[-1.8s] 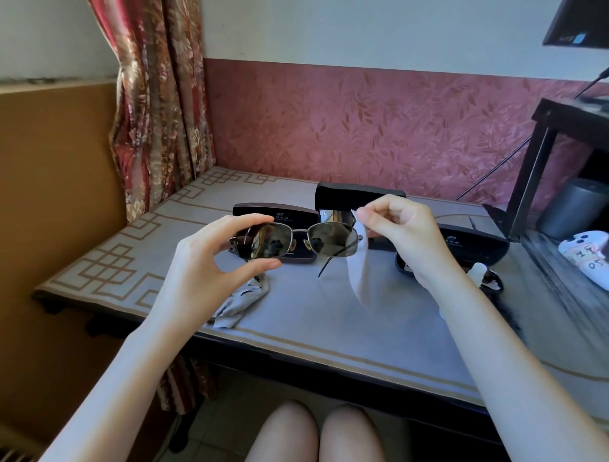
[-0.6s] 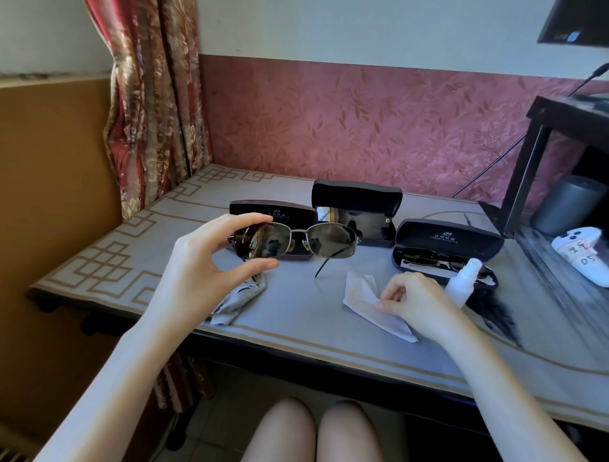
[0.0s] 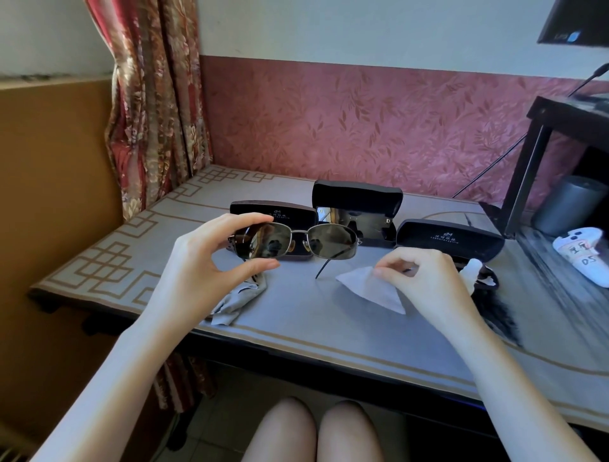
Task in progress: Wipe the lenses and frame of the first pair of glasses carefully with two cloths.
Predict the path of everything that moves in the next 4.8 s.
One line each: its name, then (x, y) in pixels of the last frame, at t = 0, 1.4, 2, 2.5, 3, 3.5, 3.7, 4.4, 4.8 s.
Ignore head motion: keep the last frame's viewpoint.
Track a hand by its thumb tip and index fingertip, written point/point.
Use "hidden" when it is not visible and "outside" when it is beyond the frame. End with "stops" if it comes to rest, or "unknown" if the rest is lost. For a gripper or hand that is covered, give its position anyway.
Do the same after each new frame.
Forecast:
metal-framed sunglasses: (298, 238) (285, 239) (289, 240) (289, 234) (284, 232) (292, 235) (296, 240) (300, 235) (301, 240)
white cleaning cloth: (372, 287) (318, 247) (325, 263) (328, 251) (318, 242) (332, 247) stops
left hand: (278, 262)/(274, 216) (277, 262)/(272, 214) (283, 265)/(275, 218) (280, 256)/(274, 211) (282, 255)/(268, 214) (287, 258)/(276, 217) (291, 261)/(280, 221) (295, 258)/(286, 217) (300, 264)/(289, 221)
right hand: (374, 262)/(375, 271) (322, 250)/(313, 242) (301, 248)/(316, 260) (309, 239)/(319, 247) (298, 224)/(322, 240) (316, 234)/(324, 242) (316, 248)/(331, 246) (319, 225)/(328, 244) (317, 233)/(335, 242)

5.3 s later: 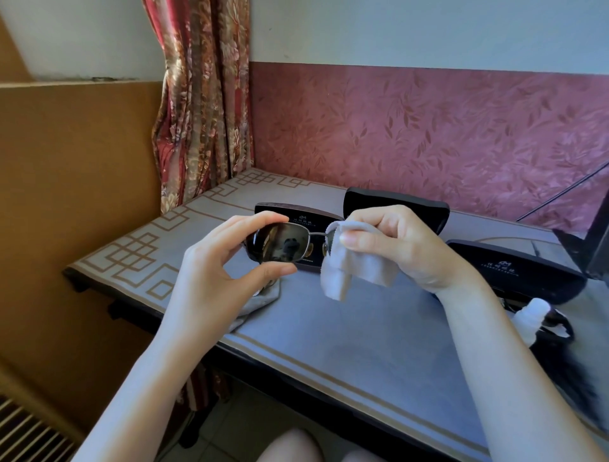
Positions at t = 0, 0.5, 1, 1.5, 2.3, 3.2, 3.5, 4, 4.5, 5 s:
metal-framed sunglasses: (306, 241) (310, 239) (304, 232) (304, 241) (301, 236) (306, 245) (304, 245) (307, 249) (302, 240) (289, 237)
white cleaning cloth: (355, 260) (352, 254) (362, 254) (355, 268) (363, 268) (345, 262) (347, 264) (348, 265) (361, 254) (367, 253)
left hand: (304, 270)/(291, 219) (305, 267)/(297, 217) (283, 261)/(278, 210) (291, 266)/(290, 215) (273, 266)/(272, 214) (301, 278)/(299, 223) (296, 276)/(292, 225) (300, 282)/(300, 228) (282, 270)/(280, 217) (263, 272)/(263, 213)
right hand: (337, 238)/(343, 254) (332, 224)/(356, 256) (347, 233)/(328, 240) (324, 269)/(346, 265) (350, 266)/(353, 265) (325, 234)/(338, 260) (330, 252)/(336, 254) (327, 241)/(333, 255) (341, 224)/(354, 248) (349, 222)/(352, 253)

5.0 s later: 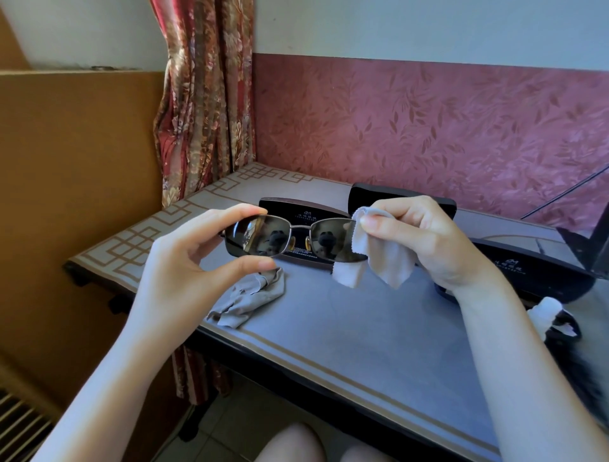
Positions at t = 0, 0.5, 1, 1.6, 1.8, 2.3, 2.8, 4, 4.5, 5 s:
metal-framed sunglasses: (301, 232) (310, 242) (314, 250) (309, 245) (305, 239) (310, 249) (311, 244) (315, 251) stops
white cleaning cloth: (378, 250) (367, 257) (356, 267) (368, 271) (375, 270) (363, 273) stops
left hand: (273, 268)/(274, 207) (293, 273)/(294, 219) (299, 276)/(298, 222) (282, 273)/(280, 216) (275, 268)/(273, 212) (302, 282)/(297, 225) (295, 271)/(293, 217) (305, 280)/(305, 227) (309, 281)/(308, 229) (304, 280)/(303, 226)
right hand: (360, 218)/(362, 250) (346, 240)/(356, 255) (334, 261)/(342, 266) (348, 274)/(349, 274) (355, 269)/(358, 271) (337, 272)/(344, 272) (341, 265)/(345, 267) (333, 257)/(342, 265) (340, 263)/(345, 260) (339, 236)/(338, 255)

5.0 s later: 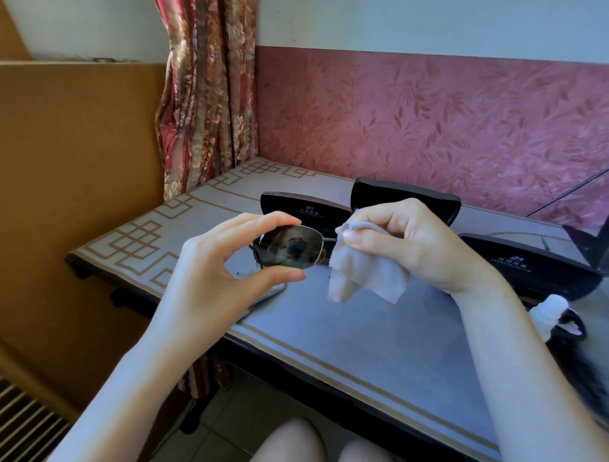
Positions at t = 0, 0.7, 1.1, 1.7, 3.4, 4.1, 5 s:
metal-framed sunglasses: (317, 245) (317, 245) (310, 240) (289, 235) (301, 237) (300, 245) (300, 242)
white cleaning cloth: (366, 265) (365, 265) (364, 260) (363, 262) (361, 267) (346, 269) (353, 267)
left hand: (305, 274)/(304, 219) (306, 274)/(304, 219) (293, 270)/(290, 213) (261, 270)/(260, 205) (272, 267)/(270, 204) (282, 275)/(289, 224) (281, 270)/(282, 214)
right hand: (341, 230)/(340, 250) (343, 240)/(341, 252) (349, 230)/(342, 251) (348, 265)/(348, 256) (346, 273)/(352, 269) (324, 255)/(334, 266) (326, 253)/(335, 258)

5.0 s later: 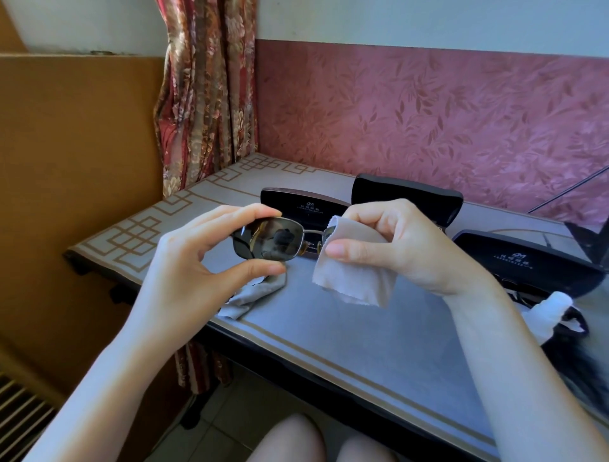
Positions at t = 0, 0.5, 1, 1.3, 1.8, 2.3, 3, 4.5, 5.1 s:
metal-framed sunglasses: (301, 238) (300, 232) (299, 232) (298, 222) (281, 215) (284, 219) (287, 218) (314, 236) (278, 233)
white cleaning cloth: (355, 264) (362, 259) (355, 251) (366, 240) (369, 245) (369, 249) (373, 246) (354, 218) (325, 252)
left hand: (282, 267)/(282, 210) (269, 263)/(268, 203) (281, 261)/(280, 204) (270, 254)/(267, 195) (255, 253)/(247, 195) (261, 254)/(252, 194) (260, 258)/(254, 191) (298, 265)/(298, 209) (306, 257)/(292, 173)
right hand: (327, 249)/(337, 254) (340, 243)/(349, 252) (336, 221)/(342, 245) (352, 202)/(346, 236) (355, 219)/(352, 237) (348, 227)/(361, 245) (357, 206)/(356, 241) (344, 176)/(347, 225) (287, 228)/(331, 255)

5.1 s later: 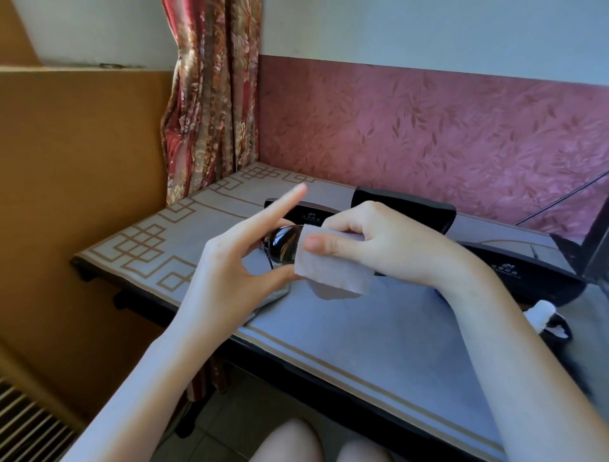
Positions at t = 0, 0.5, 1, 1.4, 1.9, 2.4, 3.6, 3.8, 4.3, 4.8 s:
metal-framed sunglasses: (289, 244) (321, 237) (320, 236) (340, 241) (345, 244) (333, 242) (330, 240) (334, 241) (334, 242) (341, 241)
white cleaning cloth: (332, 262) (317, 244) (306, 242) (289, 258) (293, 262) (294, 250) (283, 247) (287, 259) (291, 244) (292, 255)
left hand: (315, 267)/(303, 189) (295, 254)/(293, 208) (286, 280)/(278, 180) (305, 239)/(309, 224) (315, 245)/(314, 237) (320, 218)/(311, 235) (298, 227)/(295, 233) (303, 257)/(308, 236) (311, 219)/(298, 237) (312, 249)/(312, 237)
right hand: (298, 240)/(337, 265) (349, 269)/(348, 226) (351, 264)/(346, 220) (345, 269)/(346, 222) (341, 273)/(339, 228) (346, 271)/(346, 223) (347, 272)/(347, 226) (351, 272)/(350, 226) (346, 273)/(346, 225) (351, 270)/(352, 224)

